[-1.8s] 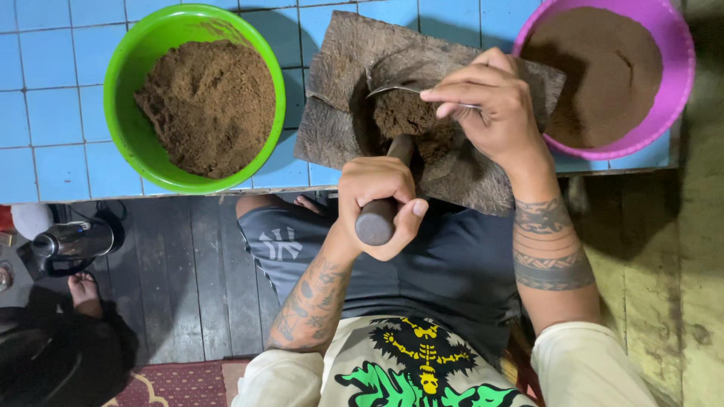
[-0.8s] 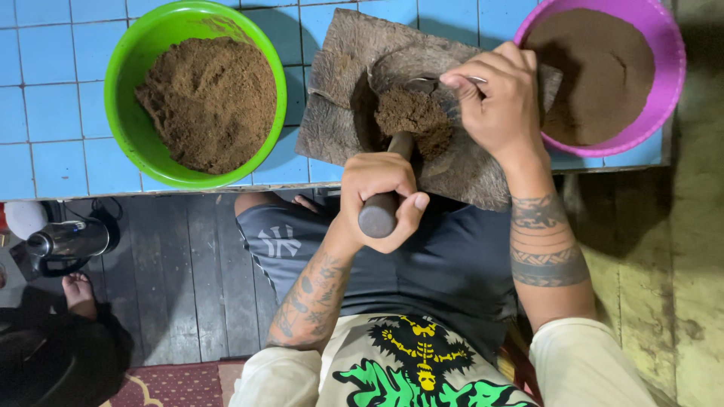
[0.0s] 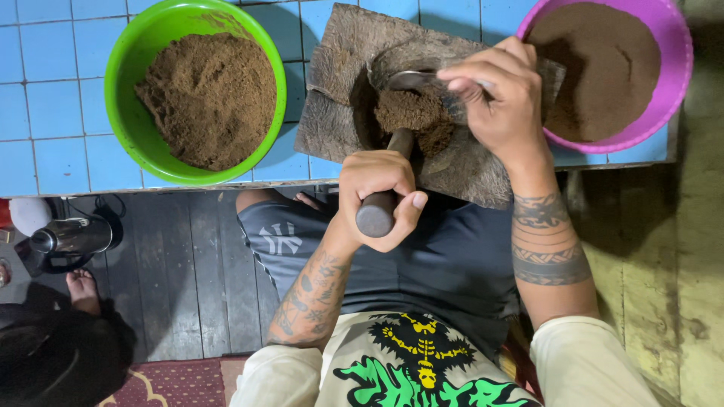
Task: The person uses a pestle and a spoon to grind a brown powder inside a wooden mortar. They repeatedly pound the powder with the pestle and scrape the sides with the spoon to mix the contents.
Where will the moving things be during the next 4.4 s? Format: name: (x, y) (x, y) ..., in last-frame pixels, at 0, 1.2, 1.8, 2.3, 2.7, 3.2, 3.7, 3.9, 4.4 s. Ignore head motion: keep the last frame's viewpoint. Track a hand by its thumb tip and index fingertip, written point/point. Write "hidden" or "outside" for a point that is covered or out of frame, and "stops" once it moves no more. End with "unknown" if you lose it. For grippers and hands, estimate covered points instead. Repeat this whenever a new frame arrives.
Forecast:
dark wooden pestle: (388, 176) (397, 165) (387, 171) (391, 175) (394, 162) (399, 169) (386, 162) (390, 169) (386, 172)
metal spoon: (437, 78) (454, 67) (456, 78) (442, 86) (450, 83) (444, 80) (443, 82) (447, 90) (444, 64)
left hand: (427, 192)/(400, 207) (443, 169)/(411, 197) (427, 172)/(391, 203) (441, 185)/(403, 214) (447, 162)/(415, 193) (450, 173)/(412, 203) (422, 155)/(391, 187) (432, 167)/(400, 193) (434, 178)/(398, 208)
right hand: (446, 85)/(441, 76) (463, 59)/(460, 63) (449, 69)/(452, 77) (440, 81)/(446, 89) (458, 67)/(453, 79) (445, 84)/(442, 78) (444, 84)/(443, 81) (453, 85)/(448, 88) (460, 80)/(446, 70)

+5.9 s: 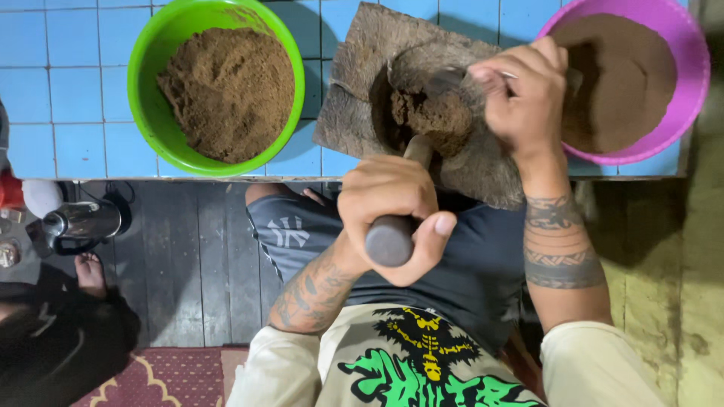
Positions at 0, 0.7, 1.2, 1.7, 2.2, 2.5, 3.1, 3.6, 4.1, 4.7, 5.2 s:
dark wooden pestle: (406, 184) (409, 157) (418, 157) (427, 161) (421, 164) (420, 161) (421, 161) (416, 171) (414, 169) (429, 173) (414, 164)
metal spoon: (467, 75) (461, 76) (476, 80) (463, 84) (462, 90) (473, 73) (465, 90) (461, 90) (464, 91) (475, 89) (469, 85)
left hand: (452, 212)/(420, 229) (447, 152)/(415, 181) (461, 156)/(426, 184) (469, 171)/(435, 199) (462, 173)/(426, 200) (457, 168)/(429, 189) (467, 167)/(432, 196) (470, 184)/(427, 212) (462, 183)/(424, 207) (465, 193)/(425, 216) (459, 173)/(421, 199)
right hand: (474, 77)/(474, 71) (463, 72)/(462, 70) (484, 68)/(479, 77) (460, 85)/(456, 83) (457, 85)/(461, 91) (486, 78)/(476, 74) (469, 82)/(462, 90) (463, 83)/(467, 88) (467, 82)/(470, 87) (475, 76)/(470, 87) (479, 74)/(474, 84)

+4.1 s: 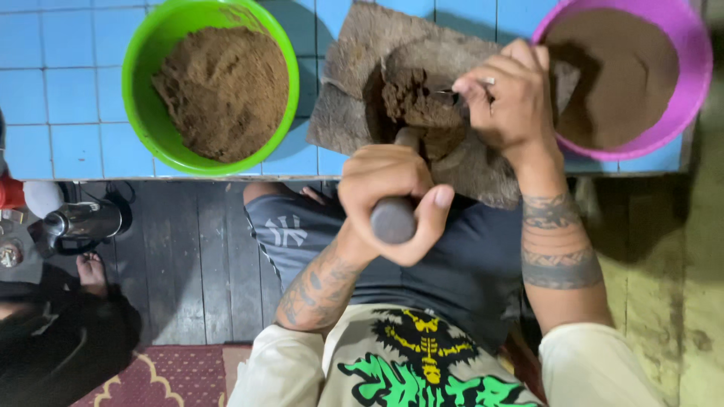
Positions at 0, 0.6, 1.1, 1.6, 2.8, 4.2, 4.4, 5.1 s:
dark wooden pestle: (400, 172) (415, 176) (402, 167) (397, 172) (415, 169) (396, 163) (406, 179) (422, 165)
metal spoon: (457, 90) (468, 88) (462, 84) (460, 87) (461, 83) (461, 89) (457, 96) (465, 75)
left hand: (448, 187)/(411, 211) (451, 197)/(413, 220) (447, 175)/(409, 202) (445, 190)/(415, 213) (448, 187)/(416, 216) (433, 159)/(401, 194) (453, 211)/(421, 228) (465, 167)/(431, 196)
right hand: (459, 81)/(464, 86) (467, 75)/(464, 86) (471, 73)/(467, 83) (472, 75)/(466, 87) (460, 73)/(460, 82) (457, 79)/(455, 88) (460, 79)/(454, 95) (467, 69)/(462, 72)

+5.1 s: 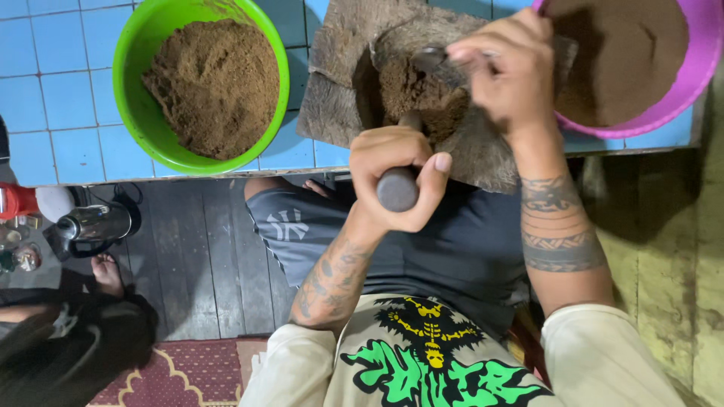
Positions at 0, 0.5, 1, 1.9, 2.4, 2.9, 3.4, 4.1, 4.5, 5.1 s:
dark wooden pestle: (404, 153) (387, 149) (372, 150) (396, 148) (396, 147) (394, 144) (389, 147) (364, 160) (385, 162) (360, 160)
metal spoon: (452, 57) (441, 62) (444, 71) (459, 51) (455, 51) (456, 48) (450, 49) (441, 72) (442, 70) (445, 76)
left hand: (447, 153)/(416, 184) (421, 142)/(399, 175) (404, 147)/(379, 178) (434, 156)/(404, 185) (433, 148)/(404, 180) (435, 143)/(407, 169) (425, 149)/(401, 177) (397, 167)/(372, 197) (431, 175)/(397, 203) (391, 169)/(365, 198)
right hand: (453, 49)/(451, 54) (441, 67)/(439, 60) (436, 74)/(430, 66) (468, 49)/(464, 53) (457, 42)/(457, 47) (465, 39)/(462, 46) (454, 49)/(454, 47) (435, 61)/(443, 70) (437, 64)/(445, 67) (447, 60)/(450, 75)

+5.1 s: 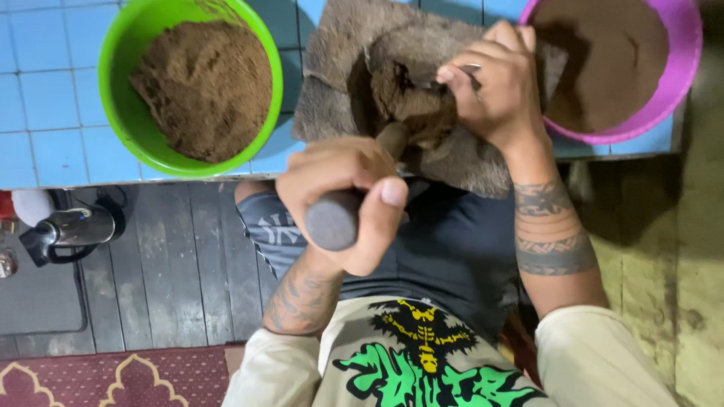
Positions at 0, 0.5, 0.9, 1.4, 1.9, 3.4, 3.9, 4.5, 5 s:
dark wooden pestle: (365, 167) (390, 180) (373, 177) (378, 178) (386, 177) (392, 171) (395, 183) (400, 170) (384, 171)
metal spoon: (441, 81) (427, 84) (436, 79) (441, 80) (445, 75) (446, 76) (445, 81) (448, 75) (439, 78)
left hand: (398, 177)/(369, 205) (449, 216)/(417, 230) (422, 196)/(391, 218) (426, 197)/(391, 220) (439, 204)/(402, 223) (434, 199)/(396, 220) (444, 231)/(406, 245) (445, 192)/(418, 213) (416, 186)/(395, 213)
right hand: (444, 66)/(446, 80) (419, 84)/(424, 87) (430, 70)/(444, 77) (434, 68)/(445, 80) (442, 63)/(454, 74) (447, 58)/(447, 72) (439, 66)/(441, 82) (452, 69)/(448, 69) (447, 76)/(444, 73)

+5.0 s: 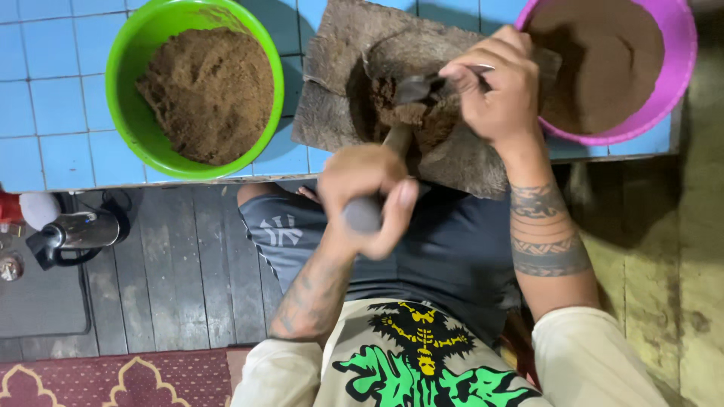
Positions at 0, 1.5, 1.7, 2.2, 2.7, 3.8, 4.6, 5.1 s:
dark wooden pestle: (382, 166) (393, 159) (386, 162) (373, 146) (388, 148) (398, 170) (398, 152) (398, 156)
metal spoon: (439, 79) (449, 58) (434, 84) (466, 93) (460, 62) (442, 71) (448, 57) (447, 64)
left hand: (413, 181)/(393, 208) (428, 166)/(405, 182) (419, 175)/(385, 207) (384, 124)/(364, 166) (426, 148)/(396, 176) (447, 200)/(406, 224) (438, 159)/(405, 179) (429, 164)/(408, 188)
right hand: (446, 77)/(444, 74) (452, 68)/(446, 65) (429, 94)/(424, 89) (485, 69)/(472, 94) (467, 53)/(463, 61) (438, 67)/(438, 73) (455, 62)/(446, 60) (448, 66)/(442, 62)

